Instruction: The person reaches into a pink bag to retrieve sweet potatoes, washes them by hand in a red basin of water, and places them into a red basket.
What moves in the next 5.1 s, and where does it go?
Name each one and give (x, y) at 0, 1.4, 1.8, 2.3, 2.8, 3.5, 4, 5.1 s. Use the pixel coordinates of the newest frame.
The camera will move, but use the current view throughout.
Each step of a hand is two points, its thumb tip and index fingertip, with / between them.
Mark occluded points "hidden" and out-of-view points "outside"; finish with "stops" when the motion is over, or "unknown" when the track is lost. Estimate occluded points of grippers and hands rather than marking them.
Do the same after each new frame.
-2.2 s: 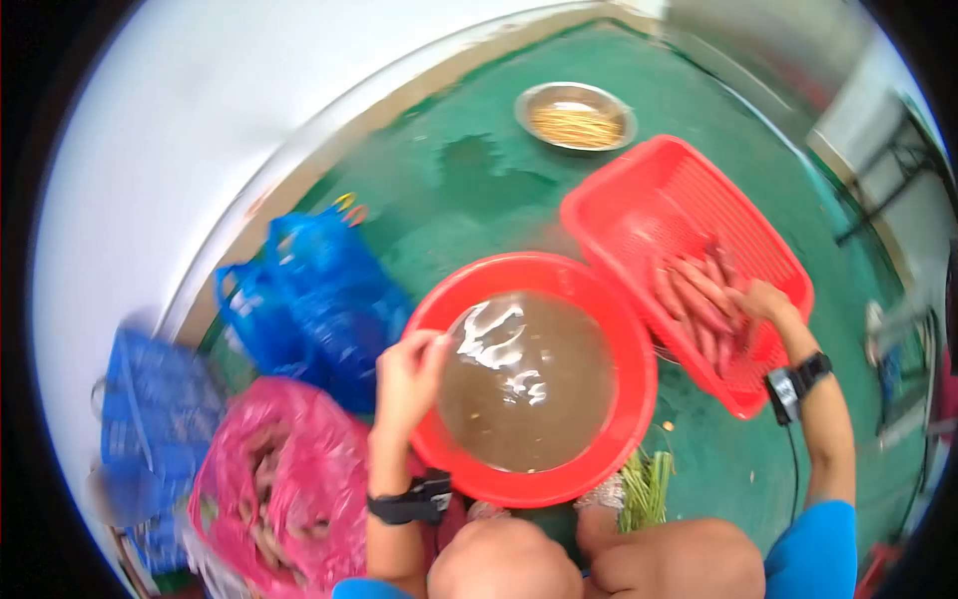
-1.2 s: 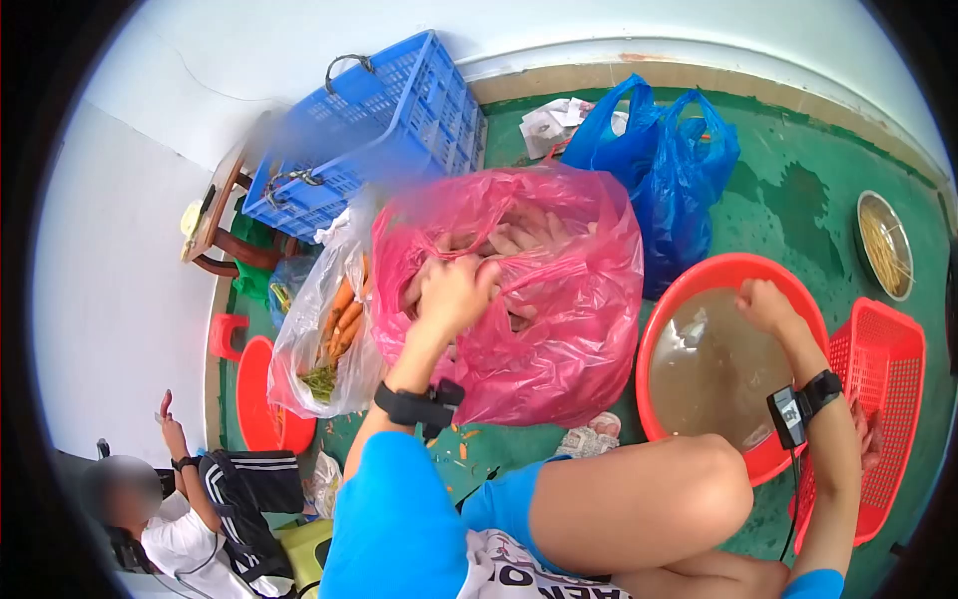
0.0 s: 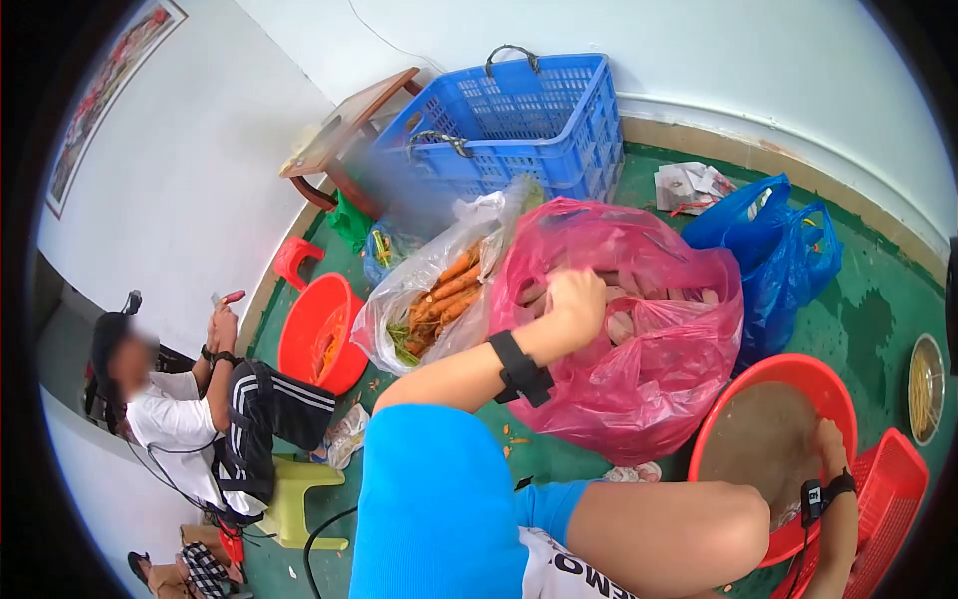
long tapered sweet potato: hidden hidden hidden hidden (620, 290) (888, 262) (801, 437) (767, 438)
crooked sweet potato: hidden hidden hidden hidden hidden (902, 429) (815, 508) (818, 492)
short sweet potato: hidden hidden hidden hidden hidden (803, 299) (737, 443) hidden
left hand: (587, 296)/(579, 293) (583, 320)/(637, 303) (595, 319)/(630, 306) (606, 316)/(617, 306) (578, 299)/(588, 276) (857, 321)/(849, 305) (769, 461)/(765, 444) (752, 423)/(761, 406)
right hand: (816, 433)/(819, 432) (814, 441)/(816, 435) (814, 432)/(816, 428) (815, 443)/(818, 444) (810, 444)/(815, 440) (813, 439)/(813, 437) (801, 479)/(807, 470) (764, 483)/(773, 474)

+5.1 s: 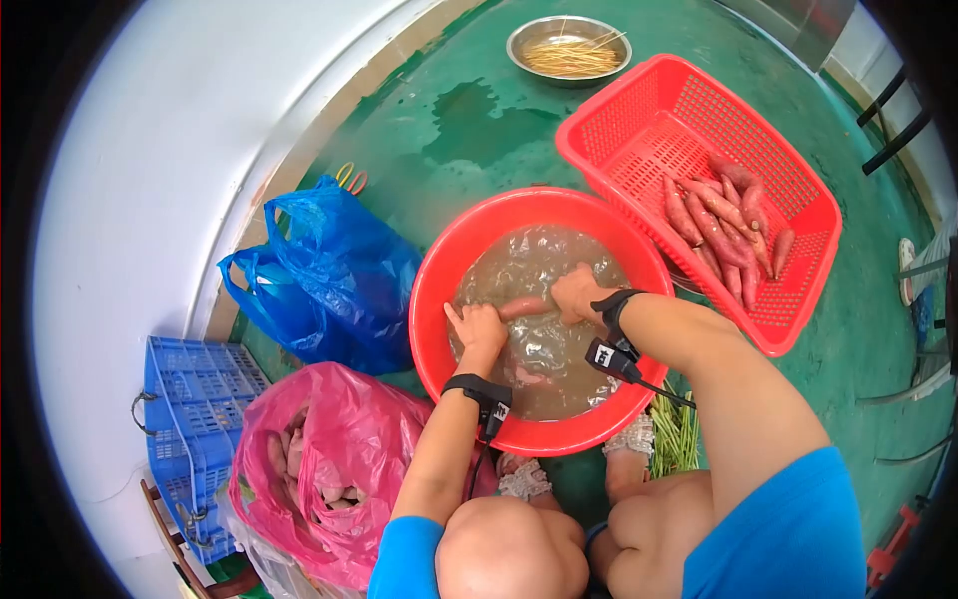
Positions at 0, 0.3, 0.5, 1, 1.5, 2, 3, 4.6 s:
long tapered sweet potato: (522, 308) (528, 305) (522, 295) (521, 302) (508, 319) (522, 303) (510, 320) (500, 316)
left hand: (497, 326)/(484, 308) (525, 319)/(517, 300) (525, 310)/(515, 305) (519, 327)/(511, 315) (513, 340)/(498, 325) (530, 321)/(522, 327) (525, 334)/(522, 337) (513, 323)/(498, 326)
right hand: (575, 320)/(571, 301) (546, 313)/(542, 293) (539, 275)/(546, 273) (547, 294)/(547, 289) (572, 255)/(583, 246) (531, 323)/(517, 305) (527, 308)/(518, 297) (567, 249)/(574, 242)

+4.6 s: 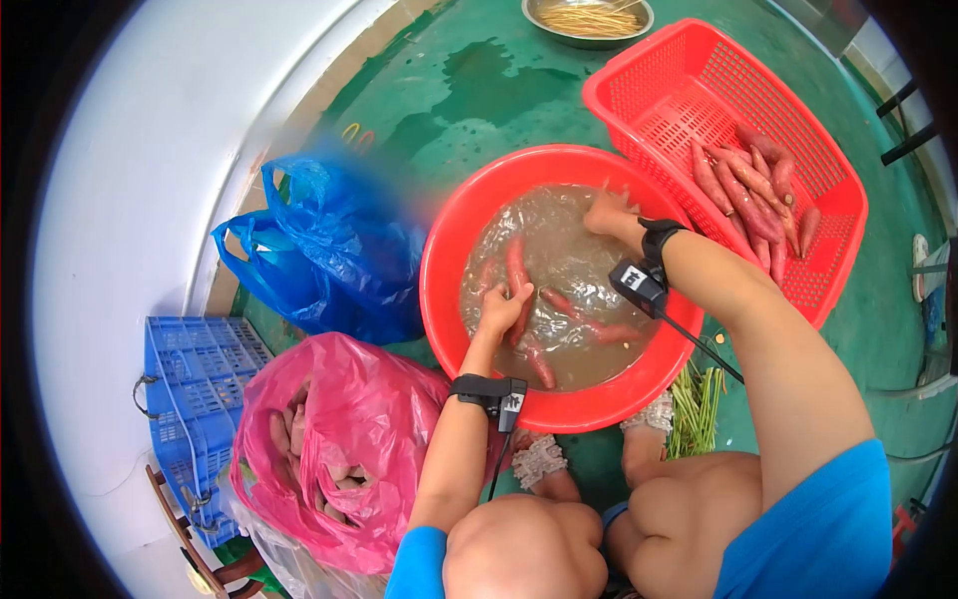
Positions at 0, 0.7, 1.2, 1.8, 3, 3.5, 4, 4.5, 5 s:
long tapered sweet potato: (518, 282) (520, 291) (518, 293) (521, 299) (544, 279) (548, 269) (546, 273) (540, 265) (537, 283)
left hand: (532, 289)/(515, 292) (507, 273)/(522, 280) (508, 268)/(529, 290) (507, 269)/(535, 285) (534, 289)/(519, 270) (550, 295)/(544, 311) (528, 293)/(514, 285) (458, 256)/(484, 246) (484, 249)/(487, 235)
right hand: (589, 212)/(596, 206) (585, 223)/(592, 224) (565, 246)/(556, 236) (515, 277)/(513, 279) (588, 294)/(591, 280) (557, 240)/(555, 235) (586, 261)/(588, 256) (569, 301)/(580, 299) (564, 305)/(581, 329)

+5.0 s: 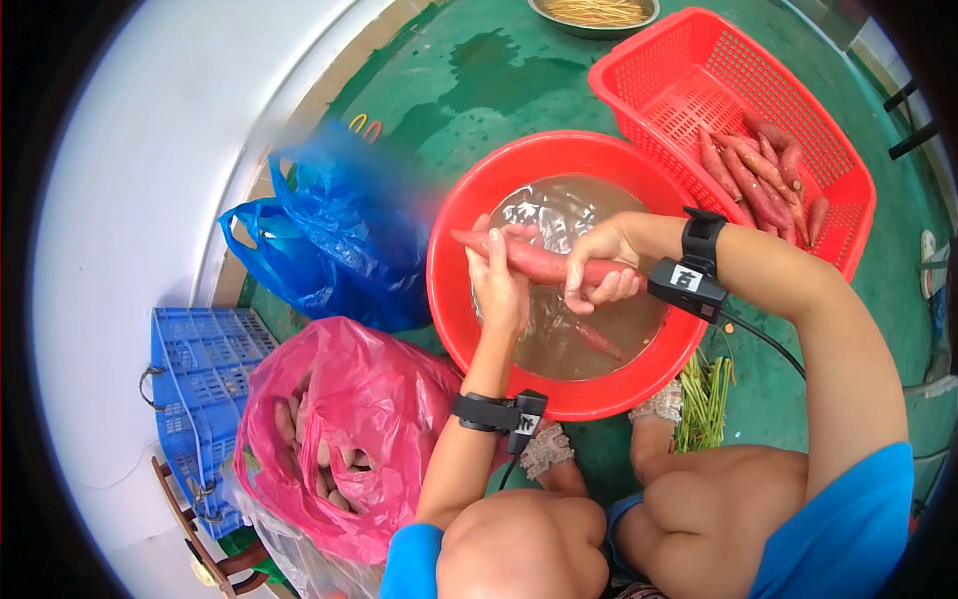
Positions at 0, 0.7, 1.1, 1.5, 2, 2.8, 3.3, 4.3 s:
long tapered sweet potato: (545, 265) (551, 276) (541, 305) (556, 304) (567, 297) (570, 290) (547, 270) (541, 295)
left hand: (491, 230)/(494, 218) (470, 241)/(504, 229) (471, 254)/(506, 254) (513, 256)/(539, 266) (535, 239)/(556, 251) (537, 227)/(566, 239) (550, 232)/(549, 243) (541, 251)/(540, 254)
right hand: (571, 287)/(590, 311) (569, 300)/(585, 322) (556, 240)/(563, 259) (542, 215)/(533, 225) (513, 221)/(536, 242) (529, 190)/(541, 221) (522, 194)/(537, 223) (603, 199)/(605, 207)

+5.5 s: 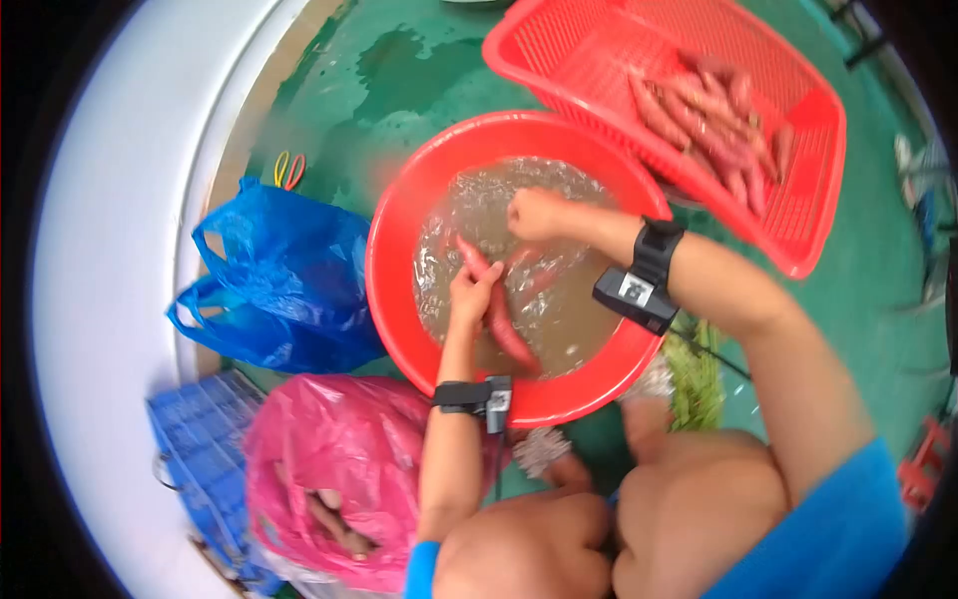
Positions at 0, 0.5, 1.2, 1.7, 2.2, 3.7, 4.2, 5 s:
long tapered sweet potato: (495, 307) (493, 317) (505, 289) (475, 291) (485, 247) (452, 263) (463, 269) (486, 287)
left hand: (497, 263)/(491, 265) (465, 255)/(476, 265) (471, 244)/(481, 248) (423, 236)/(437, 251) (462, 227)/(501, 235) (434, 251)/(443, 240) (412, 248)/(427, 233) (443, 265)/(453, 262)
right hand: (508, 223)/(511, 226) (535, 278)/(543, 285) (523, 298)/(520, 270) (505, 334)/(528, 323) (501, 314)/(489, 270) (503, 320)/(510, 295) (509, 290)/(514, 280) (526, 267)/(530, 296)

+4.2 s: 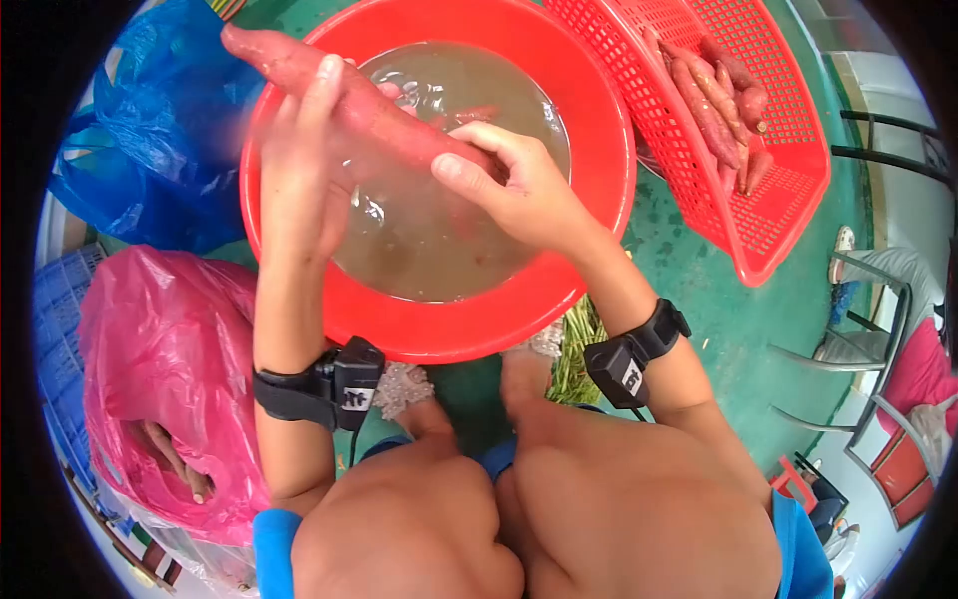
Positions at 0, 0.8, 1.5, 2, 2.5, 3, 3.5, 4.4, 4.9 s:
long tapered sweet potato: (382, 120) (399, 160) (378, 150) (365, 130) (349, 141) (360, 150) (380, 155) (380, 153) (338, 167)
left hand: (327, 65)/(353, 65) (356, 110)/(367, 117) (320, 110)/(340, 127) (289, 113)/(317, 123) (294, 132)/(307, 143) (311, 142)/(333, 152) (327, 144)/(349, 157) (298, 128)/(330, 130) (266, 116)/(259, 140)
right hand: (436, 167)/(442, 162) (464, 148)/(450, 192) (466, 122)/(449, 208) (501, 130)/(524, 182) (524, 181)/(522, 176) (506, 166)/(501, 144) (406, 161)/(417, 115) (420, 113)/(416, 201) (396, 221)/(411, 219)

